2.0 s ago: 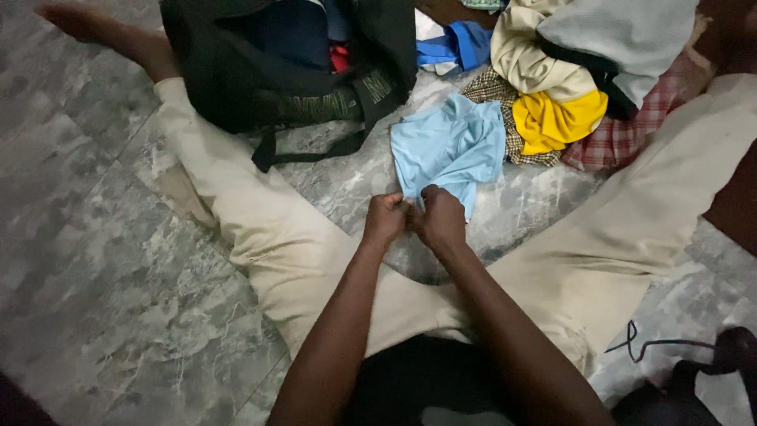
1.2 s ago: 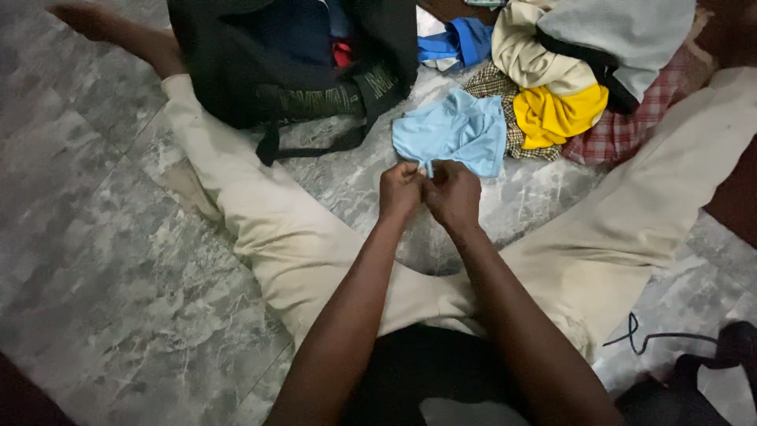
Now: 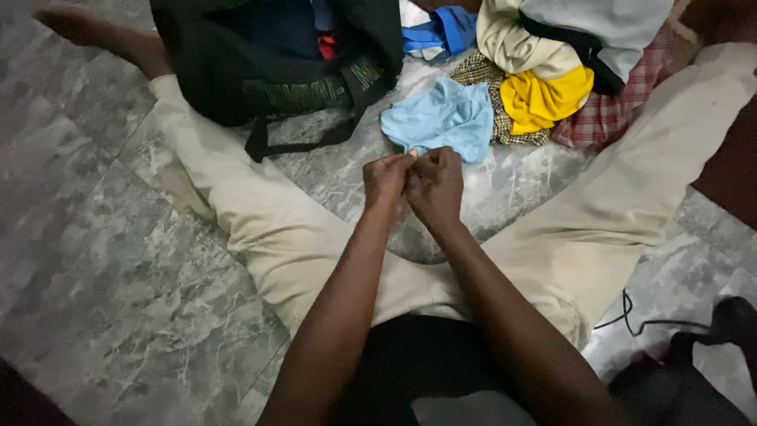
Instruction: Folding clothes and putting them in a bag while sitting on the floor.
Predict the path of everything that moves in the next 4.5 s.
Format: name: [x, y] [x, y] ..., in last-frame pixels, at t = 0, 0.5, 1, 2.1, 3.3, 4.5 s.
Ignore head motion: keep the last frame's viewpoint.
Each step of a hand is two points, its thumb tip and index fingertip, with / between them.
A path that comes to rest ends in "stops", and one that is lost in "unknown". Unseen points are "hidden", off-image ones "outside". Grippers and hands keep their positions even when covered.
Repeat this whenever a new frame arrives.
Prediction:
light blue garment: [441, 120] [462, 115] [461, 93] [454, 91] [482, 70] [462, 72]
left hand: [413, 152]/[415, 159] [432, 115]/[431, 127] [438, 64]/[443, 75] [411, 51]/[409, 39] [434, 22]/[429, 27] [408, 14]/[403, 13]
right hand: [416, 170]/[420, 166] [437, 164]/[459, 136] [422, 145]/[490, 102] [482, 119]/[500, 105] [562, 30]/[575, 7] [534, 35]/[548, 16]

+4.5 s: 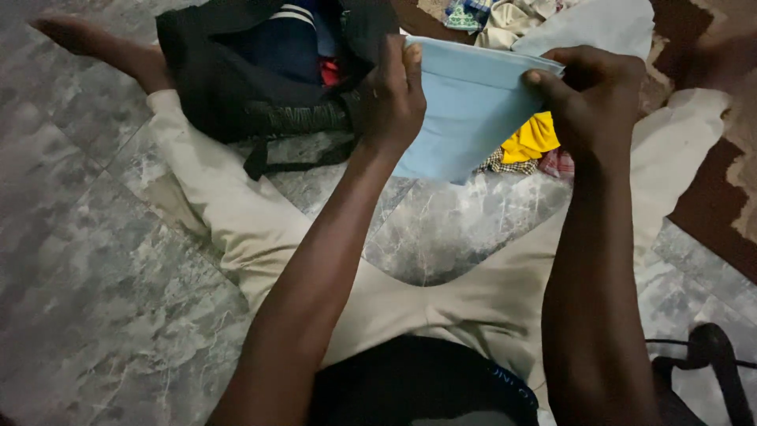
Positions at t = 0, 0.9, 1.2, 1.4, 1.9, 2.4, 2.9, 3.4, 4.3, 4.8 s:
light blue garment: [464, 106] [439, 144] [432, 174] [432, 186] [432, 184] [426, 193] [426, 197] [424, 189] [427, 196] [426, 198]
left hand: [416, 52]/[411, 50] [388, 180]/[396, 158] [380, 224]/[389, 216] [390, 239]/[397, 226] [436, 233]/[433, 187] [428, 224]/[412, 186] [424, 201]/[411, 156] [395, 162]/[387, 155] [392, 163]/[389, 144] [422, 183]/[407, 147]
right hand: [530, 77]/[543, 61] [469, 180]/[475, 170] [462, 226]/[459, 222] [461, 233]/[464, 234] [429, 224]/[442, 191] [427, 222]/[446, 188] [423, 200]/[446, 170] [405, 230]/[410, 206] [390, 255]/[391, 214] [397, 256]/[396, 221]

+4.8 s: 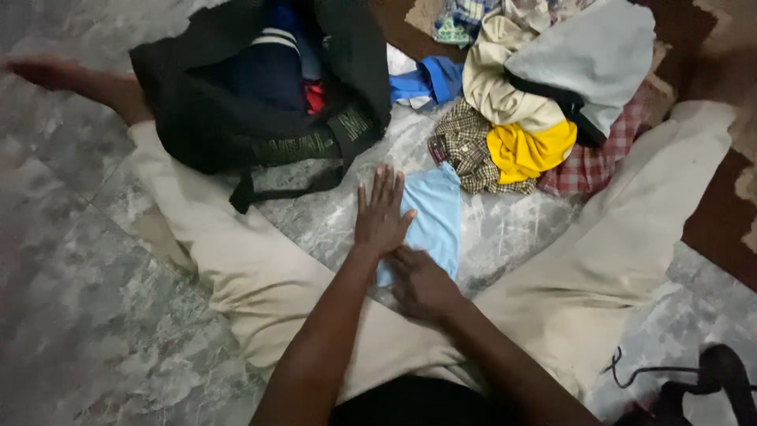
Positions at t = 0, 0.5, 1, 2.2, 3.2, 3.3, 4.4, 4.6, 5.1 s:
light blue garment: [421, 225] [400, 223] [399, 226] [389, 220] [384, 227] [384, 226] [388, 233] [386, 229] [386, 227]
left hand: [416, 208]/[399, 171] [401, 212]/[379, 178] [425, 198]/[415, 161] [402, 254]/[364, 216] [413, 255]/[373, 212] [413, 254]/[373, 213] [380, 213]/[354, 184] [376, 215]/[353, 186] [369, 251]/[347, 244]
right hand: [392, 288]/[391, 250] [389, 303]/[380, 270] [393, 312]/[395, 268] [424, 216]/[411, 227] [422, 170]/[396, 180] [420, 170]/[395, 179] [434, 160]/[401, 174] [437, 165]/[407, 180] [422, 245]/[442, 248]

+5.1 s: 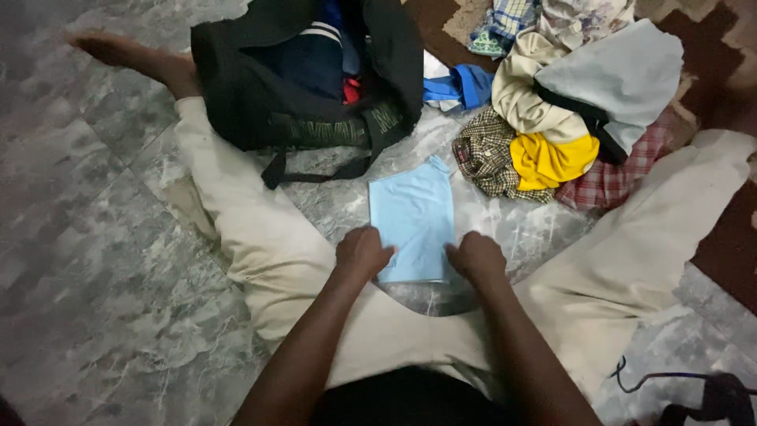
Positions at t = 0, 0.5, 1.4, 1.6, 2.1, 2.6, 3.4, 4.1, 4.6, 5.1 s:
light blue garment: [412, 225] [411, 228] [409, 232] [408, 234] [407, 231] [408, 234] [410, 244] stops
left hand: [394, 245]/[373, 237] [390, 266]/[364, 245] [411, 182]/[411, 165] [411, 183]/[412, 167] [406, 176]/[405, 161] [380, 193]/[390, 184] [376, 234]/[384, 228] [418, 234]/[418, 196] [411, 237]/[403, 193] [402, 233]/[381, 189]
right hand: [445, 247]/[463, 252] [436, 266]/[459, 268] [433, 182]/[429, 152] [435, 181]/[430, 160] [433, 180]/[432, 169] [442, 195]/[440, 188] [449, 241]/[443, 229] [423, 230]/[434, 193] [422, 232]/[438, 193] [433, 235]/[456, 193]

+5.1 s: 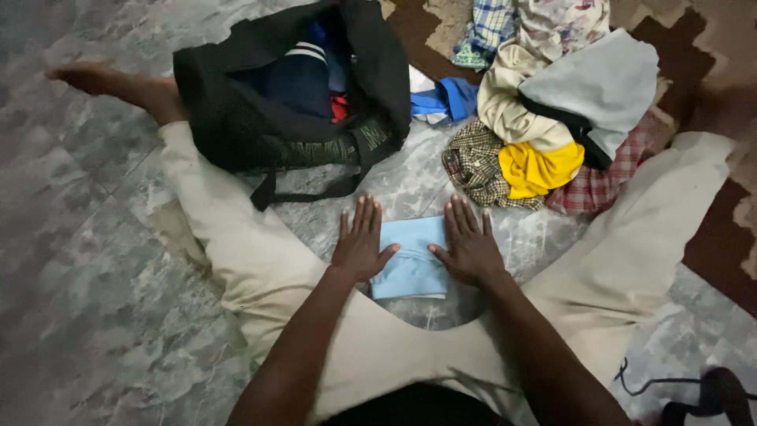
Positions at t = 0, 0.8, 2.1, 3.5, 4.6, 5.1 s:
light blue garment: [410, 257] [407, 254] [414, 214] [413, 211] [415, 194] [416, 193]
left hand: [399, 245]/[376, 202] [380, 225]/[376, 210] [416, 213]/[405, 176] [382, 249]/[389, 229] [383, 196]/[385, 184] [381, 183]/[378, 179]
right hand: [430, 246]/[450, 203] [434, 226]/[439, 198] [420, 216]/[433, 176] [444, 239]/[434, 221] [449, 203]/[444, 186] [445, 184]/[452, 172]

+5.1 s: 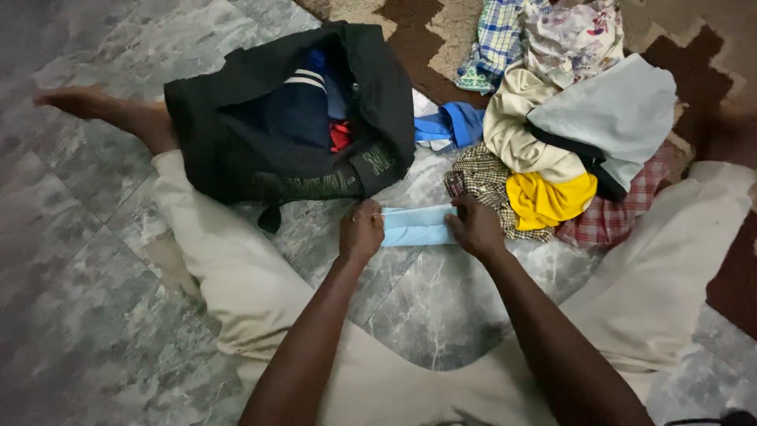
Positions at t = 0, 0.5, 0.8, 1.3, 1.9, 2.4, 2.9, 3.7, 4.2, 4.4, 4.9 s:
light blue garment: [418, 226] [420, 228] [420, 223] [417, 228] [414, 227] [405, 226] [412, 230] [419, 267] [419, 262] [418, 261] [431, 249]
left hand: [381, 215]/[377, 211] [411, 240]/[411, 213] [411, 254]/[407, 205] [412, 255]/[409, 214] [411, 265]/[369, 220] [379, 234]/[372, 249] [373, 234]/[371, 244] [395, 240]/[419, 242] [394, 216]/[409, 219] [411, 222]/[415, 221] [396, 217]/[394, 219]
right hand: [447, 218]/[454, 204] [427, 241]/[435, 204] [428, 249]/[440, 206] [419, 250]/[432, 206] [422, 259]/[431, 214] [424, 219]/[421, 197] [425, 227]/[435, 214] [420, 261]/[420, 266] [424, 270]/[421, 274] [425, 269]/[420, 271] [445, 246]/[451, 249]

